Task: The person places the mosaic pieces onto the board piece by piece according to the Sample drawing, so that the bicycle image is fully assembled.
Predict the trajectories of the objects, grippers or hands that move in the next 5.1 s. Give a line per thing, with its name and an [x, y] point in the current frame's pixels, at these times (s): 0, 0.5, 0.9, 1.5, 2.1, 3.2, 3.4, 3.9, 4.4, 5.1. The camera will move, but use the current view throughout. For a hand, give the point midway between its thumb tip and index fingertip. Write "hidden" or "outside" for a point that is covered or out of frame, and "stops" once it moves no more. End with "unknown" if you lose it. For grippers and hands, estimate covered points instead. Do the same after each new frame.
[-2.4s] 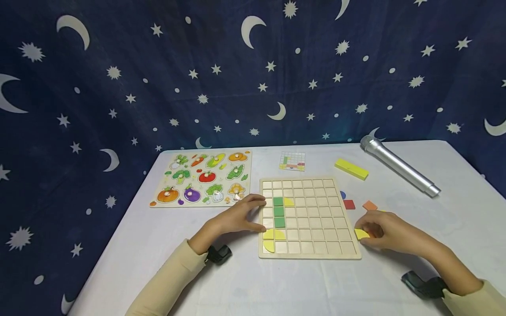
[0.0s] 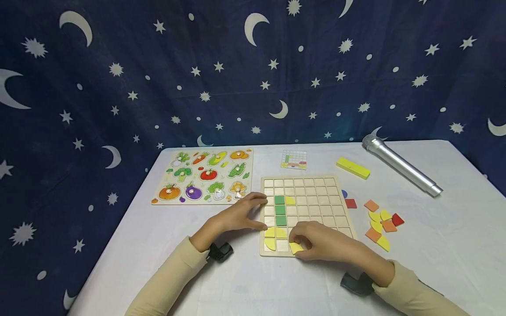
yellow quarter-circle tile: [296, 248] [289, 246] [289, 249] [287, 247] [282, 244] stops
right hand: [296, 252] [290, 248] [291, 253] [290, 251] [287, 247] [293, 244] [299, 242] [316, 235] [341, 232] [370, 238]

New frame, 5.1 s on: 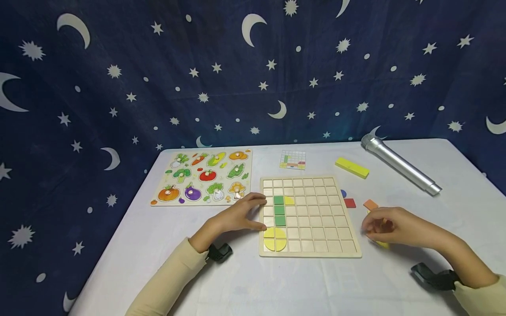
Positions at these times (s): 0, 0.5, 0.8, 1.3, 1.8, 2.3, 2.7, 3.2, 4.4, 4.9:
orange square tile: [371, 235] [371, 234] [371, 234] [376, 238] [373, 235] [370, 233] [367, 229] [353, 227] [310, 237] [303, 234]
right hand: [369, 237] [372, 235] [371, 234] [378, 240] [374, 236] [371, 237] [368, 234] [355, 232] [312, 241] [303, 239]

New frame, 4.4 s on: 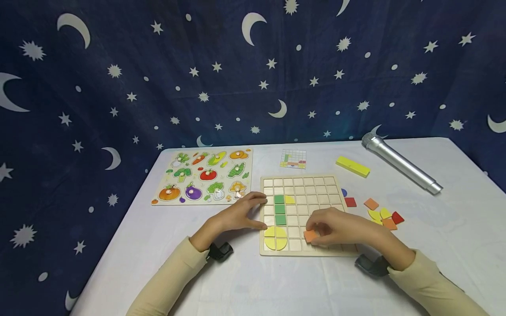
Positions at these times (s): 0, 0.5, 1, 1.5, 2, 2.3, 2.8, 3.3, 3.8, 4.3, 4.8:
orange square tile: [311, 236] [303, 233] [296, 232] stops
right hand: [313, 241] [303, 238] [298, 236] [296, 236] [296, 234] [302, 232] [320, 226] [341, 221] [361, 211] [370, 208] [370, 207]

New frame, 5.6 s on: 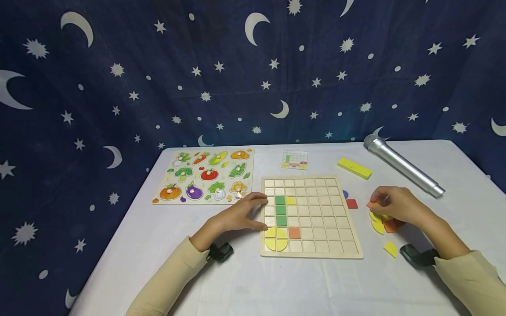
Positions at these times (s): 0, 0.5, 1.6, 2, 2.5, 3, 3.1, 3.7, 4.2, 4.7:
orange square tile: [372, 205] [371, 205] [341, 219] [328, 227] [313, 233] [306, 233] stops
right hand: [373, 208] [369, 207] [342, 222] [327, 231] [313, 236] [307, 237] [307, 236] [311, 234] [326, 226] [348, 219]

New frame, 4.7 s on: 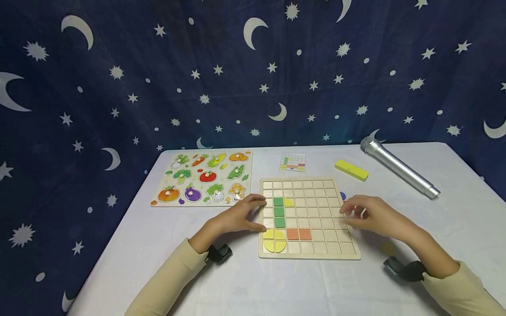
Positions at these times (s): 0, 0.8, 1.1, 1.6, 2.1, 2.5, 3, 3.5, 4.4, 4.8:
orange square tile: [387, 226] [387, 226] [388, 228] [388, 231] [386, 228] [373, 225] [349, 229] [334, 234] [317, 234] [317, 234]
right hand: [346, 220] [386, 227] [391, 231] [390, 234] [388, 232] [376, 230] [351, 234] [334, 240] [318, 240] [319, 238]

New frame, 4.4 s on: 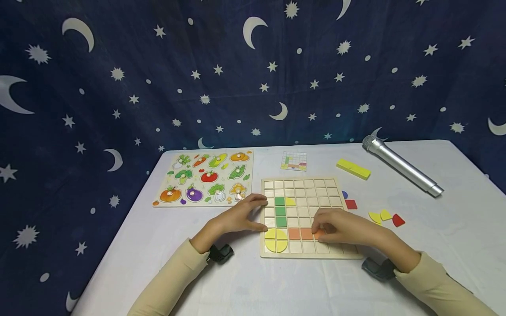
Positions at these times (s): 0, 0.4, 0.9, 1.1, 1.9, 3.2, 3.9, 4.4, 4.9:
right hand: [319, 240] [320, 238] [335, 228] [342, 224] [371, 220] [374, 221] [357, 209] [354, 210] [358, 212]

